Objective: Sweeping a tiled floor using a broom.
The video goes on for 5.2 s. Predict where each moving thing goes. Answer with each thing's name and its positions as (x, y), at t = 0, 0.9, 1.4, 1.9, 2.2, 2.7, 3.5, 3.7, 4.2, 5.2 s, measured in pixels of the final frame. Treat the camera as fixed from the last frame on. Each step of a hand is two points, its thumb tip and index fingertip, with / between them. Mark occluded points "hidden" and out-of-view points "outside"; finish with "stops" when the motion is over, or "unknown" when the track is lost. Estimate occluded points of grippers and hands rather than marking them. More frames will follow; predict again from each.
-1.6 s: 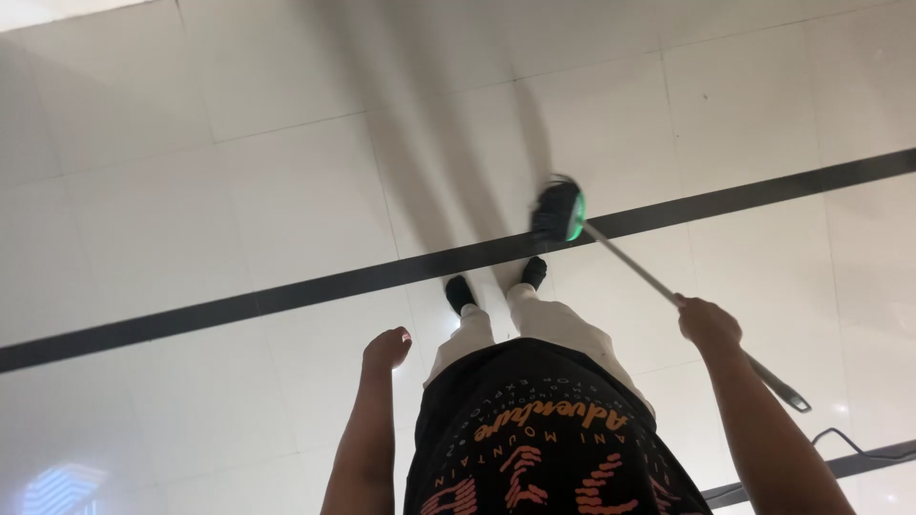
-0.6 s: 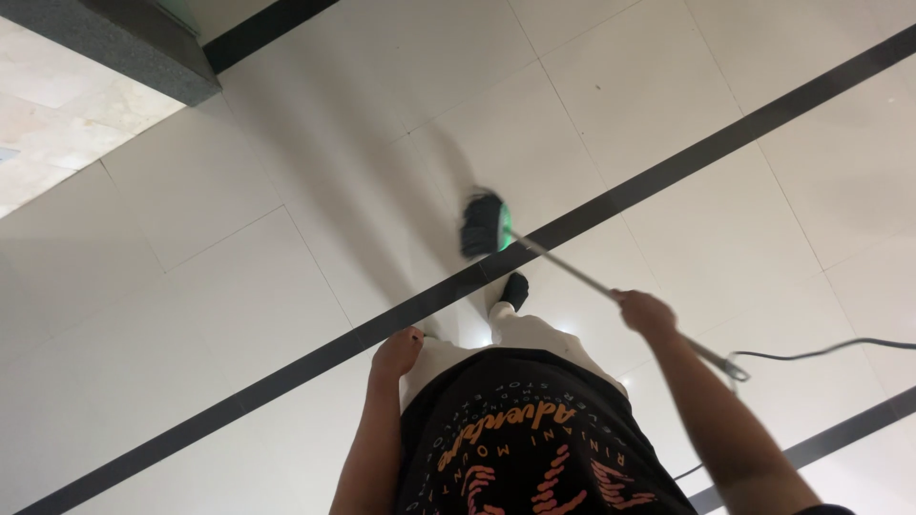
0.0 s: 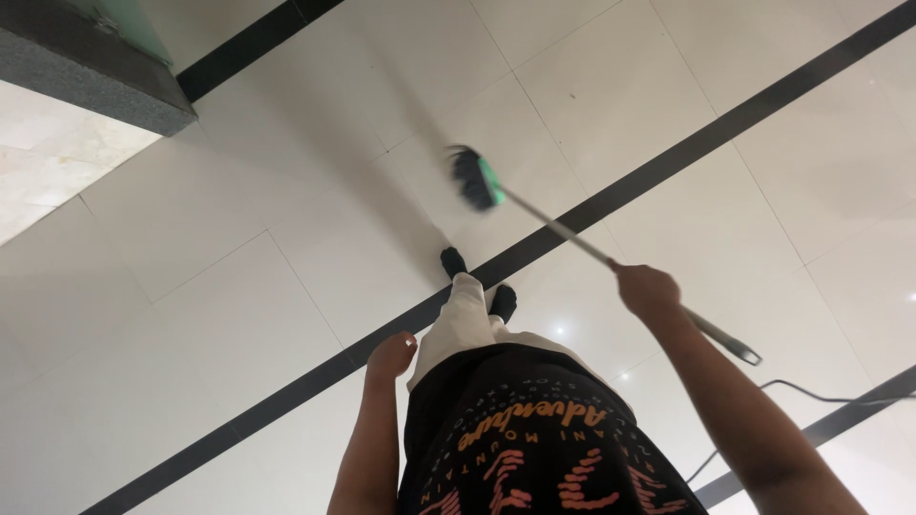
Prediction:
broom with green head and black bristles: (580, 243) (601, 192) (492, 179) (649, 128) (664, 90) (507, 120) (584, 24) (514, 53) (507, 32) outside
left hand: (413, 342)/(414, 341) (394, 259)/(394, 259) (401, 244)/(400, 247) (448, 220)/(450, 224) (468, 192)/(467, 198) (451, 202)/(449, 205) (384, 145)/(384, 151) (374, 152)/(373, 158) (371, 140)/(371, 148) (374, 71)/(377, 80)
right hand: (623, 274)/(612, 258) (637, 230)/(627, 209) (534, 195)/(524, 191) (690, 142)/(682, 142) (712, 110)/(696, 106) (556, 127)/(536, 122) (623, 31)/(624, 39) (557, 58)/(547, 53) (546, 32)/(538, 33) outside

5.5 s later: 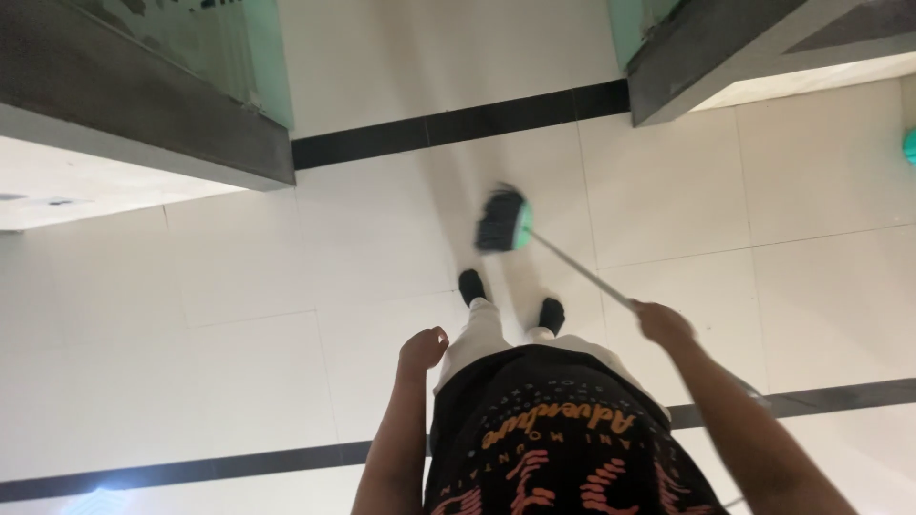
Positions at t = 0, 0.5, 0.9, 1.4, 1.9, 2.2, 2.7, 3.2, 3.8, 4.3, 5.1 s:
broom with green head and black bristles: (598, 282) (633, 267) (500, 215) (649, 224) (684, 205) (581, 177) (641, 218) (670, 189) (581, 171) (799, 195) (695, 205)
left hand: (444, 339)/(443, 340) (416, 289)/(415, 290) (412, 286)/(410, 287) (435, 279)/(432, 281) (494, 218)/(490, 220) (485, 222)/(483, 223) (427, 217)/(425, 220) (462, 181)/(459, 182) (467, 225)/(463, 227) (543, 228)/(538, 229) (532, 251)/(525, 251)
right hand: (637, 313)/(634, 301) (671, 301)/(663, 282) (533, 237)/(525, 226) (691, 262)/(683, 249) (732, 234)/(720, 221) (616, 200)/(606, 193) (676, 252)/(668, 246) (709, 215)/(713, 222) (630, 192)/(614, 184) (840, 214)/(840, 239) (739, 230)/(727, 224)

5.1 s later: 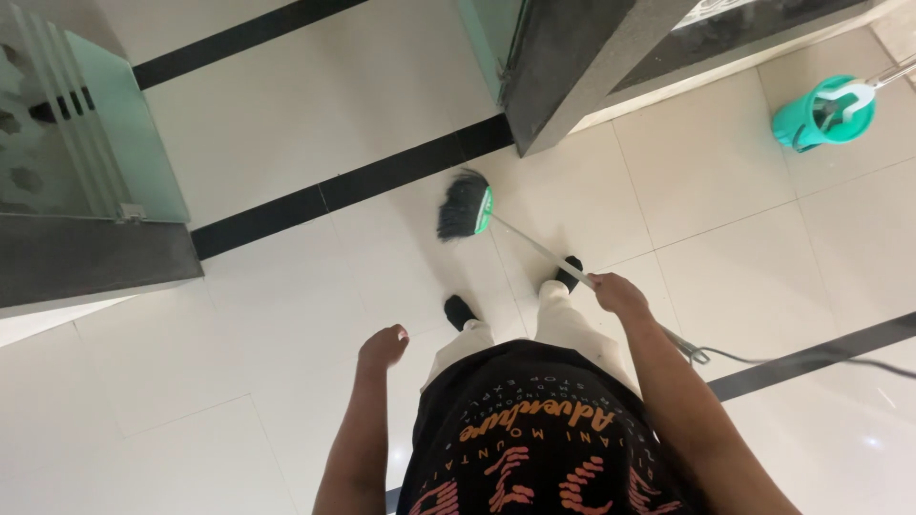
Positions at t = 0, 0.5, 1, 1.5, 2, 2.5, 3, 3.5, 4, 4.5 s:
broom with green head and black bristles: (555, 259) (736, 235) (694, 242) (733, 262) (770, 286) (676, 317) (830, 299) (745, 325) (797, 347) (783, 397)
left hand: (406, 336)/(404, 335) (503, 295)/(500, 296) (541, 302)/(536, 302) (533, 329)/(528, 330) (527, 350)/(524, 349) (537, 368)/(531, 367) (621, 362)/(612, 360) (635, 398)/(625, 393) (617, 420)/(610, 418) (593, 451)/(587, 446)
right hand: (595, 280)/(588, 272) (765, 257)/(767, 278) (740, 256)/(727, 255) (779, 290)/(767, 282) (830, 323)/(815, 314) (722, 337)/(707, 323) (867, 327)/(869, 342) (794, 342)/(772, 335) (851, 379)/(837, 365) (844, 444)/(830, 428)

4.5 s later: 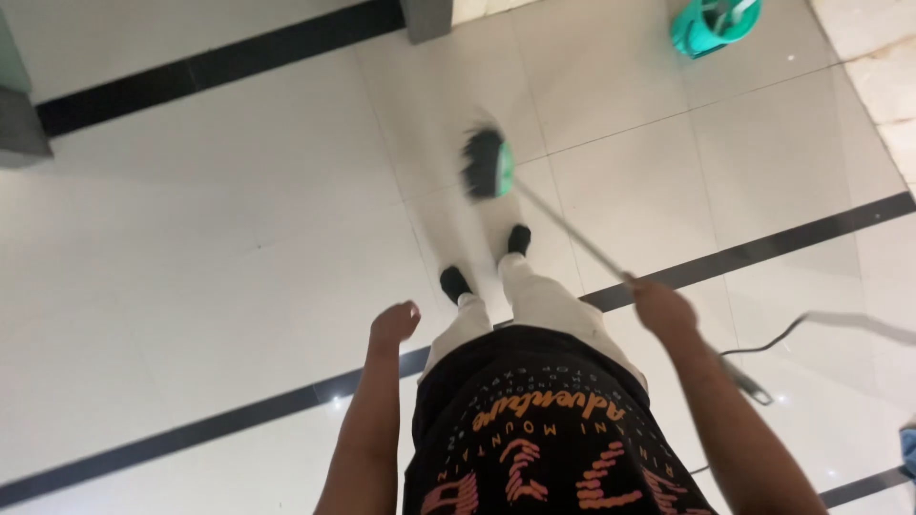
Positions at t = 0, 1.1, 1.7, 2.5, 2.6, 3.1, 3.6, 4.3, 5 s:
broom with green head and black bristles: (593, 249) (677, 324) (628, 345) (548, 365) (533, 365) (608, 454) (587, 448) (607, 509) (560, 385)
left hand: (418, 313)/(416, 311) (479, 306)/(474, 303) (492, 354)/(484, 350) (420, 347)/(418, 345) (415, 347)/(411, 344) (427, 361)/(424, 358) (452, 387)/(447, 381) (455, 423)/(451, 413) (444, 367)/(442, 359)
right hand: (637, 286)/(632, 277) (711, 375)/(699, 351) (656, 388)/(650, 373) (569, 418)/(567, 400) (554, 413)/(552, 395) (617, 507)/(617, 491) (599, 504)/(598, 482) outside (571, 430)/(569, 415)

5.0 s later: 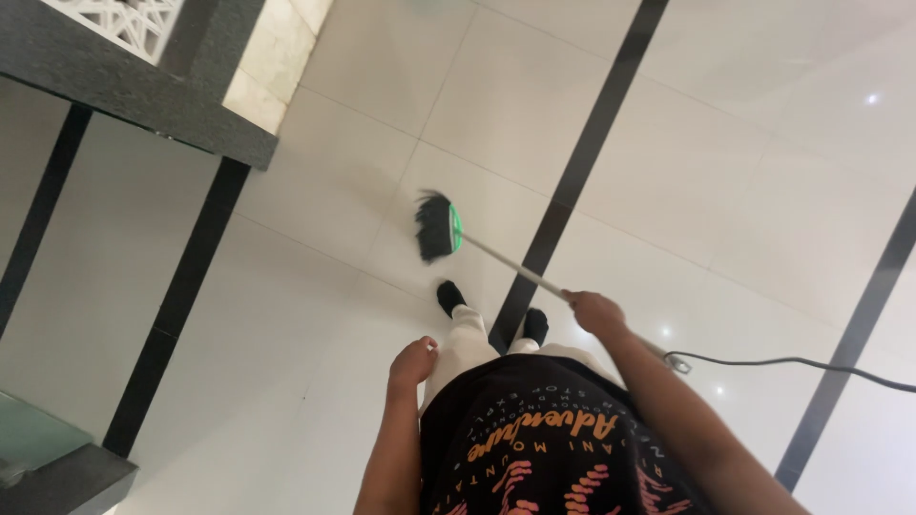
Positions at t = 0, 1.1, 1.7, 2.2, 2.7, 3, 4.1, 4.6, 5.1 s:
broom with green head and black bristles: (534, 278) (539, 177) (621, 182) (565, 118) (417, 93) (485, 118) (414, 13) (516, 30) (361, 9)
left hand: (436, 349)/(434, 346) (392, 241)/(391, 243) (403, 180)/(400, 183) (372, 135)/(371, 138) (284, 118)/(285, 121) (284, 124)/(286, 130) (278, 58)/(280, 68) (307, 3)/(310, 9) (251, 3)/(256, 12)
right hand: (572, 302)/(566, 293) (570, 208)/(564, 198) (644, 211)/(641, 205) (585, 145)/(581, 140) (445, 117)/(438, 109) (505, 144)/(507, 141) (444, 36)/(435, 33) (530, 60)/(529, 53) (378, 30)/(379, 30)

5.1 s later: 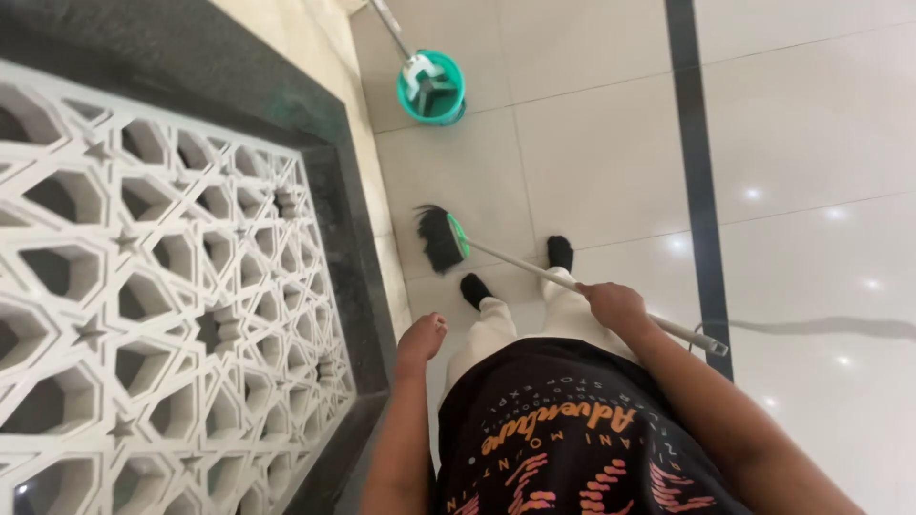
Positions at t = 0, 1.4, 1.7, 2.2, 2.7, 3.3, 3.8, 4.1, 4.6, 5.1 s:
broom with green head and black bristles: (550, 276) (531, 248) (572, 217) (519, 202) (566, 182) (553, 157) (564, 158) (637, 134) (576, 97) (684, 36)
left hand: (443, 326)/(440, 323) (407, 354)/(405, 348) (434, 308)/(434, 305) (804, 211)/(809, 148) outside outside (735, 206)/(812, 211) (753, 215)/(822, 189) (430, 168)/(433, 171) (420, 160)/(418, 156)
right hand: (593, 295)/(577, 284) (572, 269)/(556, 255) (609, 236)/(595, 223) (540, 206)/(528, 206) (601, 189)/(584, 182) (593, 156)/(572, 155) (595, 164)/(583, 159) (680, 146)/(669, 145) (618, 114)/(607, 109) (741, 47)/(728, 46)

